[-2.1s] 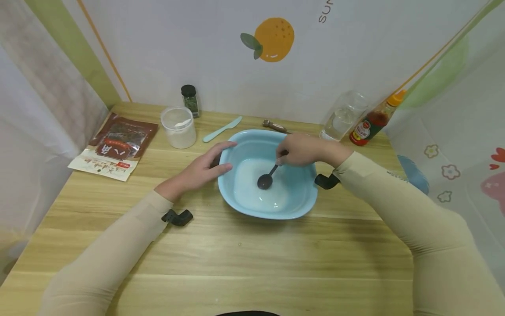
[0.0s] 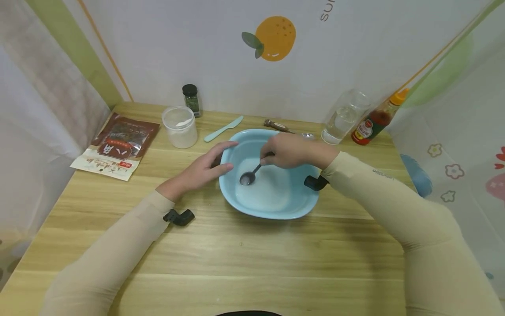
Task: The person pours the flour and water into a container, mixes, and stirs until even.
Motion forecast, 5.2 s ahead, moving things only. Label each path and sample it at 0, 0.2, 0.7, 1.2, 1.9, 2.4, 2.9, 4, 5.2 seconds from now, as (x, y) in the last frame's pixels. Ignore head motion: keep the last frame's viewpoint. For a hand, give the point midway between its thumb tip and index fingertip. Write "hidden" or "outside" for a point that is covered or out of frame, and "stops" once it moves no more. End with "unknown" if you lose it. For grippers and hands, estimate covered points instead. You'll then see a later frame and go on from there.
dark metal spoon: (257, 169) (267, 167) (280, 171) (274, 175) (264, 156) (254, 171) (292, 175) (275, 159) (289, 147)
right hand: (264, 163) (272, 163) (283, 165) (281, 166) (270, 154) (261, 168) (293, 168) (280, 155) (300, 147)

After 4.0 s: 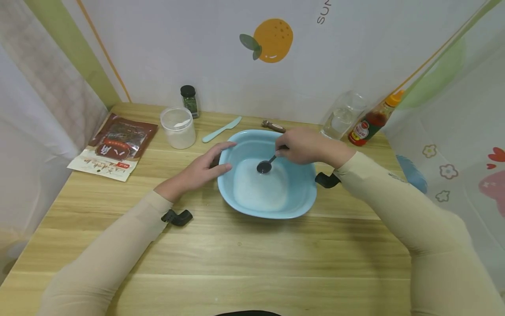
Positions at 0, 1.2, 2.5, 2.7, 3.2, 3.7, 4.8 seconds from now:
dark metal spoon: (272, 160) (287, 148) (291, 167) (291, 169) (295, 158) (317, 148) (332, 164)
right hand: (278, 155) (297, 148) (297, 168) (298, 169) (305, 161) (329, 152) (339, 168)

